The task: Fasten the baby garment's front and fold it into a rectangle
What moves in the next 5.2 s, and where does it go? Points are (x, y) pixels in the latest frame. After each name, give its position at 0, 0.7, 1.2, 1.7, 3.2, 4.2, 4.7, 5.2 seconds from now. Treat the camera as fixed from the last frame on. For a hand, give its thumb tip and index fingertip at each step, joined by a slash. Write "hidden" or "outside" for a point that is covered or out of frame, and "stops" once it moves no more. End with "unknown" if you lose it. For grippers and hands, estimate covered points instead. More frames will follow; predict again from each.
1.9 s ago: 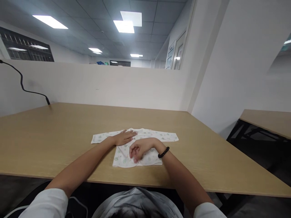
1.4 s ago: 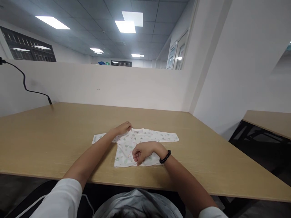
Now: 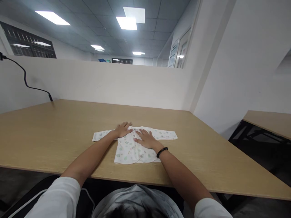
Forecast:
left hand: (133, 130)/(131, 124) (137, 134)/(134, 126) (133, 130)/(130, 125) (123, 128)/(120, 123) unknown
right hand: (134, 139)/(136, 130) (139, 136)/(140, 129) (152, 130)/(156, 127) (161, 130)/(165, 128) (120, 156)/(121, 159) (135, 138)/(135, 136) (156, 160)/(153, 152) (156, 161)/(153, 154)

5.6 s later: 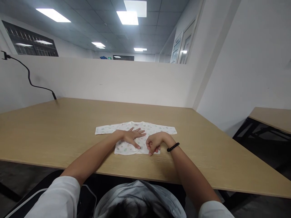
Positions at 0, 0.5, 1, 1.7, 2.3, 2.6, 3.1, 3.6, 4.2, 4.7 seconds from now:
white patterned baby shirt: (137, 136) (138, 137) (138, 137) (139, 136) (142, 135) (143, 136) (144, 138) (144, 138) (143, 136) (143, 136)
left hand: (139, 150)/(147, 135) (139, 130)/(140, 121) (135, 130)/(135, 123) (112, 128)/(107, 127) (112, 126)/(106, 123) (109, 133)/(104, 129) (101, 134)/(98, 133) (108, 128)/(100, 130) (110, 125)/(106, 124) (113, 122)/(111, 118)
right hand: (151, 158)/(151, 152) (151, 120)/(150, 122) (153, 126)/(154, 123) (177, 129)/(179, 128) (181, 125)/(182, 125) (181, 126)/(182, 126) (182, 127)/(183, 127) (180, 128)/(183, 126) (180, 128)/(181, 126) (178, 129)/(180, 128)

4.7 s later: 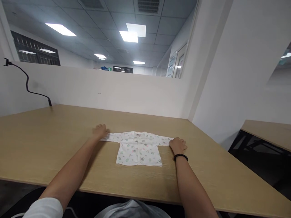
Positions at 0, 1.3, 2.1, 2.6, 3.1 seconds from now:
white patterned baby shirt: (139, 147) (134, 159) (142, 138) (142, 145) (142, 145)
left hand: (109, 132)/(107, 128) (126, 138)/(124, 141) (124, 143)/(123, 143) (132, 143)/(132, 140) (134, 151)/(137, 141)
right hand: (174, 141)/(176, 140) (152, 141)/(156, 143) (158, 147)/(159, 146) (171, 147)/(176, 146) unknown

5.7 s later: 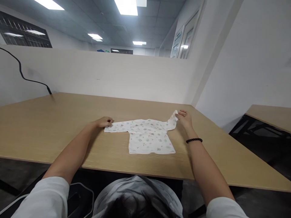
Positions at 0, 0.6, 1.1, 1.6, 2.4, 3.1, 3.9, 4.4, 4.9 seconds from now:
left hand: (112, 126)/(109, 125) (113, 126)/(110, 125) (112, 124)/(111, 125) (112, 119)/(112, 117) (119, 113)/(118, 111) (134, 122)/(136, 118) (137, 136)/(141, 128) (132, 124)/(131, 123) (137, 122)/(135, 120)
right hand: (175, 115)/(179, 110) (162, 132)/(154, 124) (158, 116)/(158, 121) (154, 123)/(154, 120) (148, 129)/(149, 122) unknown

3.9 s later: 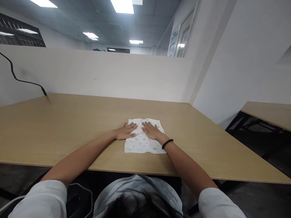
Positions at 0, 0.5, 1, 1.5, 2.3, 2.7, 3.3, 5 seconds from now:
white patterned baby shirt: (145, 135) (147, 134) (147, 136) (144, 129) (143, 138) (143, 139) (142, 139) (144, 141)
left hand: (136, 135)/(139, 127) (131, 123)/(129, 123) (135, 122)/(133, 120) (130, 115)/(128, 115) (128, 134)/(132, 133) (124, 142)/(133, 135) (120, 149)/(127, 142) (123, 136)/(125, 140)
right hand: (142, 128)/(142, 124) (160, 123)/(162, 124) (155, 122)/(156, 122) (156, 115)/(156, 116) (165, 128)/(164, 130) (160, 135)/(161, 135) (167, 150)/(160, 141) (156, 123)/(154, 118)

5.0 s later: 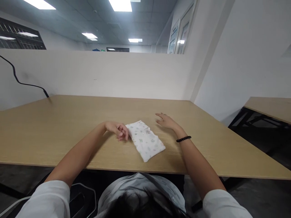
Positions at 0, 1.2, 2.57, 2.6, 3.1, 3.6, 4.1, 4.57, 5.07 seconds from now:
white patterned baby shirt: (145, 140) (139, 127) (138, 125) (138, 126) (140, 126) (140, 126) (140, 126) (140, 126) (140, 134)
left hand: (124, 135)/(126, 139) (126, 122)/(124, 121) (125, 122)/(123, 116) (125, 122)/(122, 116) (130, 123)/(131, 116) (140, 132)/(142, 122) (133, 129)/(132, 122) (127, 124)/(128, 120) (129, 130)/(126, 130)
right hand: (157, 122)/(155, 117) (155, 125)/(155, 125) (150, 123)/(148, 119) (151, 123)/(148, 120) (150, 120)/(151, 114) (142, 127)/(140, 121) (147, 124)/(149, 121) (152, 124)/(152, 121) unknown

